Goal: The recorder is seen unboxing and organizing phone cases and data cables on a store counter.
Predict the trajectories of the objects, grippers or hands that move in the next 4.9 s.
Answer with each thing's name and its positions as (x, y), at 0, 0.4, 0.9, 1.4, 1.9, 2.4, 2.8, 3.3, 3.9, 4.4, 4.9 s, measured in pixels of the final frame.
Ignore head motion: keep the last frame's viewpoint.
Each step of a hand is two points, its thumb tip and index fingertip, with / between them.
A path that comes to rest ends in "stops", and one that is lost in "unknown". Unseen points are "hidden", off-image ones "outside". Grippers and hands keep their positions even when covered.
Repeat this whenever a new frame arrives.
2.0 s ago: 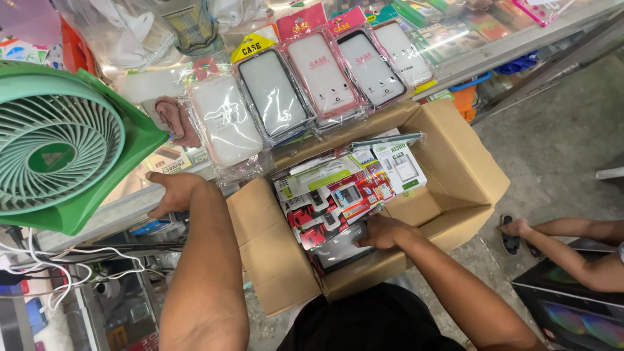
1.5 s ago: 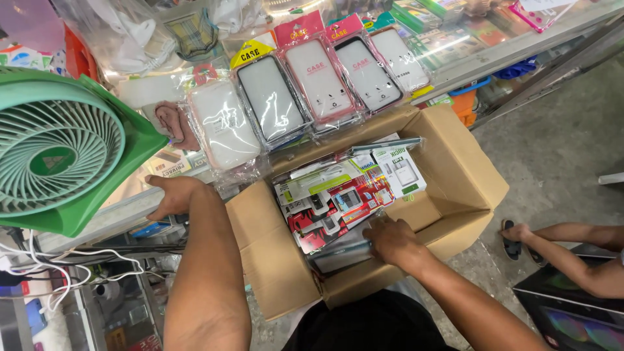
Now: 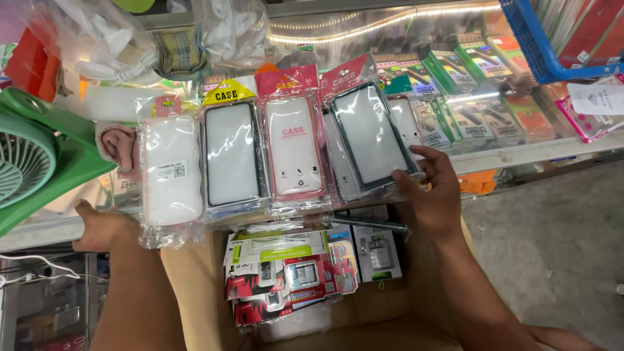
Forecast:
dark green phone case in pink-topped bag: (371, 135) (356, 145) stops
white and lime 30W cable package: (278, 246) (278, 246) (278, 246) (281, 260) (310, 308) (320, 283) (314, 282) outside outside outside outside
coiled white Lightning cable: hidden hidden (269, 246) (280, 256) (302, 268) (321, 279) (318, 278) outside outside (440, 287) outside
left hand: (78, 203)/(76, 235) (77, 204)/(80, 233) (79, 199)/(77, 230) (76, 205)/(76, 233) (75, 204)/(73, 238) (70, 208)/(72, 238) (79, 203)/(78, 232) outside/(287, 311) outside outside outside/(375, 344)
right hand: (393, 176)/(412, 151) (404, 187)/(406, 164) (309, 266)/(302, 239) (311, 280)/(310, 271) (347, 315)/(336, 298) (351, 317)/(348, 300) (337, 325)/(335, 303) outside outside/(406, 346) (450, 290)/(450, 260) outside

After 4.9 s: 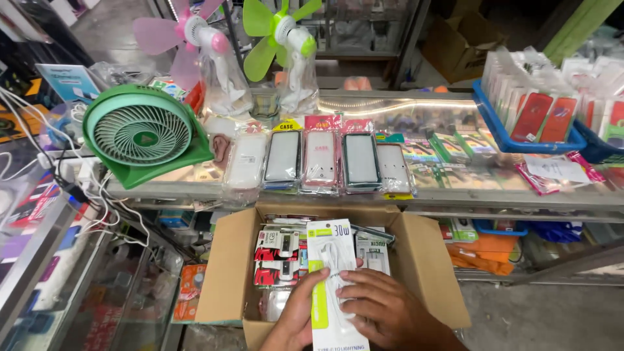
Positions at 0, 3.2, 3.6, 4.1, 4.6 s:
white and lime 30W cable package: (335, 285) (279, 274) (266, 257) (284, 266) (350, 271)
coiled white Lightning cable: (334, 268) hidden (272, 253) (293, 258) (359, 267)
left hand: (325, 268)/(354, 262) (269, 266)/(289, 261) (259, 254)/(278, 246) (283, 267)/(293, 256) (328, 277)/(332, 259)

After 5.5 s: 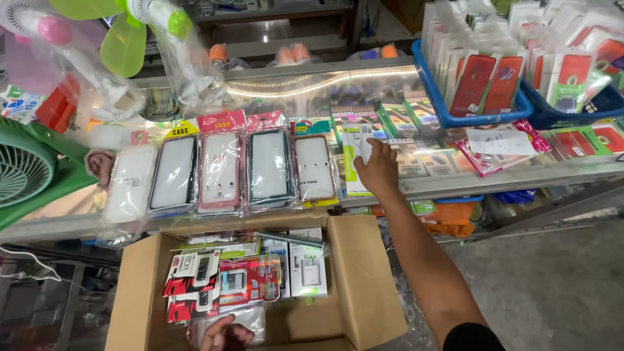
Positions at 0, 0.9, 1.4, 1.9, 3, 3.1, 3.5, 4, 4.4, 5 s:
lime green DATA CABLE package: (222, 244) (222, 244) (212, 242) (156, 314) (180, 274) (194, 289) (181, 292) (209, 300) (206, 310) (248, 342)
coiled white USB cable: hidden hidden hidden hidden hidden hidden (239, 290) (215, 310) (188, 322) outside
left hand: (216, 335)/(230, 319) (117, 322)/(134, 305) (105, 320)/(123, 305) (136, 311)/(135, 274) (170, 286)/(170, 247) (168, 291)/(162, 251) (160, 309)/(162, 260) (190, 304)/(222, 293) (167, 325)/(216, 307) (225, 344)/(252, 334)
right hand: (359, 158)/(371, 140) (210, 305)/(206, 272) (227, 262)/(224, 245) outside/(166, 334) unknown

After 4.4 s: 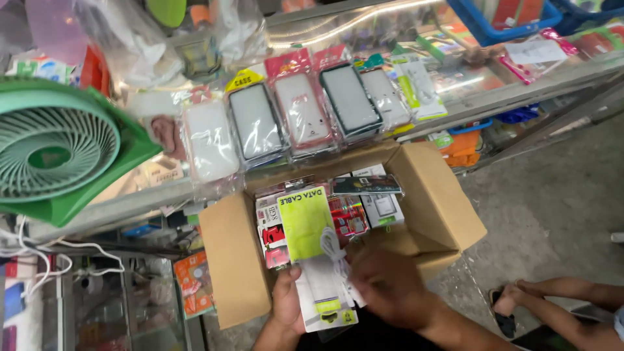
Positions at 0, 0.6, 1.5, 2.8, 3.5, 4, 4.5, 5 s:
lime green DATA CABLE package: (317, 258) (354, 284) (402, 295) (404, 278) (405, 277) (421, 275) (427, 272) (365, 265)
coiled white USB cable: (336, 255) (383, 288) (461, 256) (473, 238) (477, 240) (458, 268) (434, 267) (368, 272)
left hand: (295, 273)/(327, 253) (339, 285)/(353, 277) (418, 317)/(398, 296) (408, 292)/(394, 276) (409, 291)/(397, 274) (432, 287)/(416, 270) (406, 277)/(412, 265) (366, 274)/(365, 262)
right hand: (349, 290)/(352, 281) (380, 298)/(387, 284) (469, 245)/(447, 242) (485, 226)/(468, 223) (482, 226)/(451, 224) (448, 263)/(457, 248) (429, 272)/(430, 252) (387, 272)/(394, 242)

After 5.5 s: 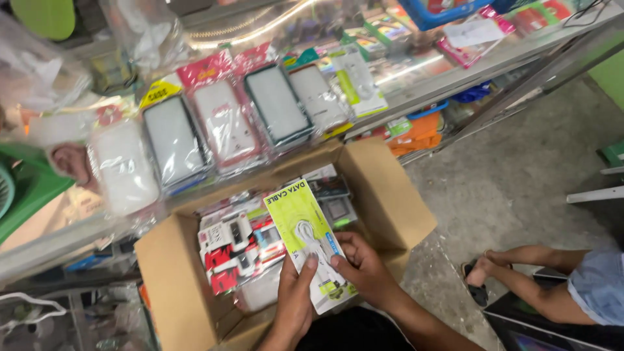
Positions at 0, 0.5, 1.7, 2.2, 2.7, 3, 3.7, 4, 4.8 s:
coiled white Lightning cable: (361, 79) (361, 79) (361, 79) (358, 71) (347, 78) stops
lime green DATA CABLE package: (310, 246) (398, 91) (392, 65) (390, 52) (384, 56) (376, 60) (365, 76) stops
coiled white USB cable: (314, 248) (403, 93) (390, 62) (376, 53) (374, 55) (373, 56) (362, 70) stops
dark green phone case in pink-topped bag: (328, 187) (328, 187) (328, 187) (328, 187) (328, 187) (328, 187) (318, 187) (295, 192) (219, 285)
left hand: (312, 256)/(314, 243) (365, 177)/(356, 156) (323, 233)/(319, 222) (319, 233)/(315, 222) (317, 234)/(313, 223) (317, 240)/(313, 229) (190, 305)/(195, 287) (172, 311)/(178, 294) (211, 285)/(212, 265)
right hand: (334, 260)/(329, 240) (420, 104)/(420, 88) (401, 67)/(405, 47) (371, 104)/(373, 62) (369, 103)/(363, 63) (370, 88)/(370, 63) (294, 218)/(280, 194) (314, 200)/(305, 187) (256, 312)/(252, 280)

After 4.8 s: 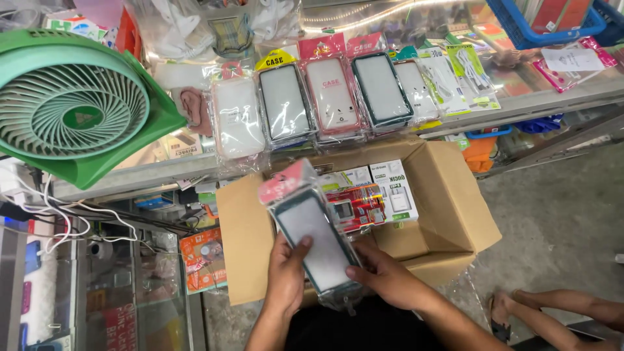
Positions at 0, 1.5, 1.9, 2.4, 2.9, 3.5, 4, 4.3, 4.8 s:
dark green phone case in pink-topped bag: (315, 241) (264, 105) stops
red holographic blister pack: (353, 209) (353, 209) (359, 207) (390, 211) (376, 208) (350, 198) (334, 242) (322, 253) (325, 281)
left hand: (309, 238)/(308, 222) (236, 239)/(237, 227) (254, 230)/(255, 217) (295, 238)/(291, 217) (366, 258)/(368, 237) (308, 244)/(301, 216) (259, 222)/(263, 218) (217, 220)/(253, 209) (238, 195)/(273, 188)
right hand: (348, 272)/(340, 244) (428, 166)/(428, 151) (383, 217)/(391, 199) (422, 198)/(417, 198) (390, 148)/(381, 156) (402, 158)/(396, 159) (391, 272)/(376, 250) (376, 291)/(363, 275) outside/(340, 320)

